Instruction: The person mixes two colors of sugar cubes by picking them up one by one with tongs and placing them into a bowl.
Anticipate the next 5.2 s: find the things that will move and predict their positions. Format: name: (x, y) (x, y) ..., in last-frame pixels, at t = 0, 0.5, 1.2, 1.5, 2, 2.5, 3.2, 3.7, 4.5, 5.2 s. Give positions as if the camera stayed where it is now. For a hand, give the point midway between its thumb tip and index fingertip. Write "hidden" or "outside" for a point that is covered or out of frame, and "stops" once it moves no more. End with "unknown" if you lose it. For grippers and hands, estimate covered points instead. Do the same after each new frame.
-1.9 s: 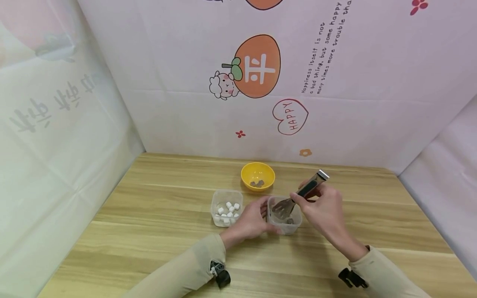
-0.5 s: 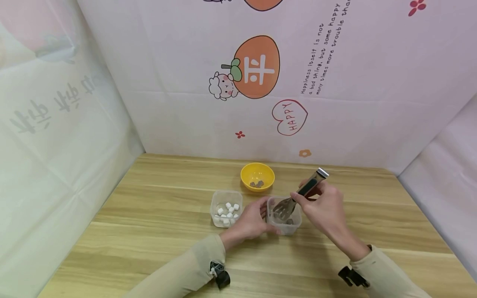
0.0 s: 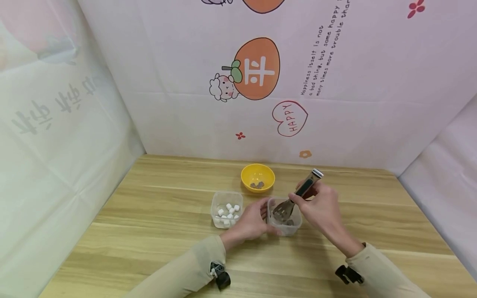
metal tongs with dark grip: (298, 195) (301, 194) (316, 183) (318, 176) (307, 161) (294, 158) (288, 160) (293, 159) (302, 191) (293, 194)
brown sugar cube: hidden hidden (280, 206) (280, 196) (272, 180) (264, 179) (261, 182) stops
right hand: (299, 193) (303, 192) (318, 178) (320, 170) (309, 157) (297, 152) (291, 156) (296, 154) (303, 188) (293, 195)

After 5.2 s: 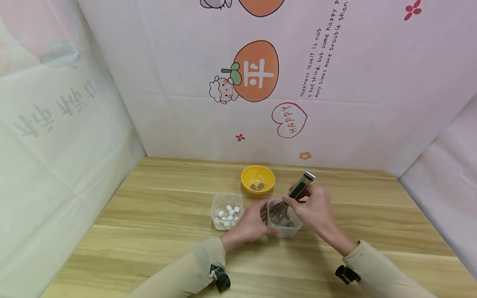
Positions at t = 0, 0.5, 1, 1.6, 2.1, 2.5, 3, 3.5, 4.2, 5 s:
metal tongs with dark grip: (292, 195) (293, 196) (293, 195) (304, 190) (313, 187) (314, 179) (301, 164) (293, 162) (288, 161) (295, 159)
brown sugar cube: hidden hidden hidden hidden (279, 212) (277, 202) (267, 186) (263, 182) (260, 181) (259, 185)
right hand: (292, 196) (293, 195) (293, 193) (306, 188) (316, 182) (317, 174) (305, 158) (297, 157) (292, 156) (298, 154)

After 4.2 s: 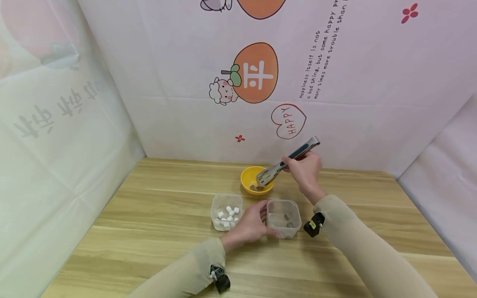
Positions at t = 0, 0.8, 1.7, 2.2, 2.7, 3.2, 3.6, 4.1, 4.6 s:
metal tongs with dark grip: (287, 161) (294, 160) (311, 183) (302, 198) (299, 200) (299, 194) (299, 194) (305, 193) (312, 188)
right hand: (292, 157) (298, 155) (312, 179) (304, 195) (301, 198) (301, 191) (302, 193) (307, 190) (316, 183)

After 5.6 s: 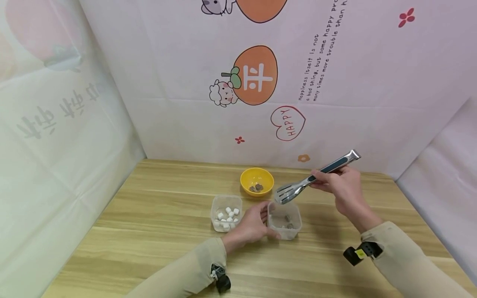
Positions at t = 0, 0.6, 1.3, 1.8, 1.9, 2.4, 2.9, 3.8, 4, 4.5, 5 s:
metal tongs with dark grip: (316, 177) (305, 164) (291, 164) (291, 163) (292, 163) (304, 168) (309, 185) (300, 200) stops
brown sugar cube: (279, 197) (270, 182) (259, 186) (258, 186) (258, 186) (258, 186) (258, 186) hidden hidden hidden hidden
right hand: (320, 172) (309, 160) (296, 159) (295, 159) (295, 159) (305, 163) (310, 182) (302, 198) stops

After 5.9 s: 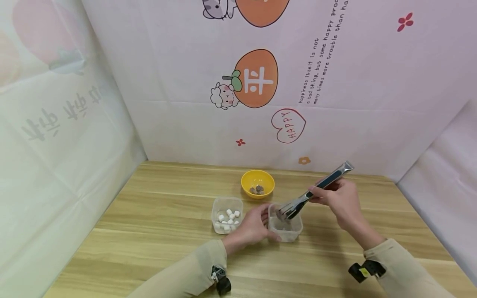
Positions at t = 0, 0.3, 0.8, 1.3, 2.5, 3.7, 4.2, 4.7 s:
metal tongs with dark grip: (314, 191) (317, 188) (315, 179) (308, 172) (291, 163) (310, 185) (300, 199) (293, 200)
brown sugar cube: (281, 215) (282, 210) (279, 198) (274, 190) (261, 189) (261, 189) hidden hidden
right hand: (317, 187) (318, 182) (317, 173) (311, 167) (295, 159) (311, 182) (302, 198) (293, 200)

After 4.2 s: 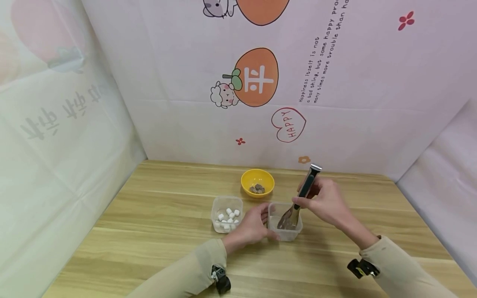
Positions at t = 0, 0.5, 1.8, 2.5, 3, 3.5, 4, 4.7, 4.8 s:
metal tongs with dark grip: (300, 199) (293, 200) (295, 196) (292, 199) (297, 197) (308, 189) (312, 182) (299, 170) (297, 169)
brown sugar cube: hidden hidden hidden hidden hidden (280, 216) (279, 206) (267, 190) (265, 188)
right hand: (302, 197) (293, 199) (296, 192) (293, 197) (298, 192) (311, 184) (315, 176) (304, 164) (301, 163)

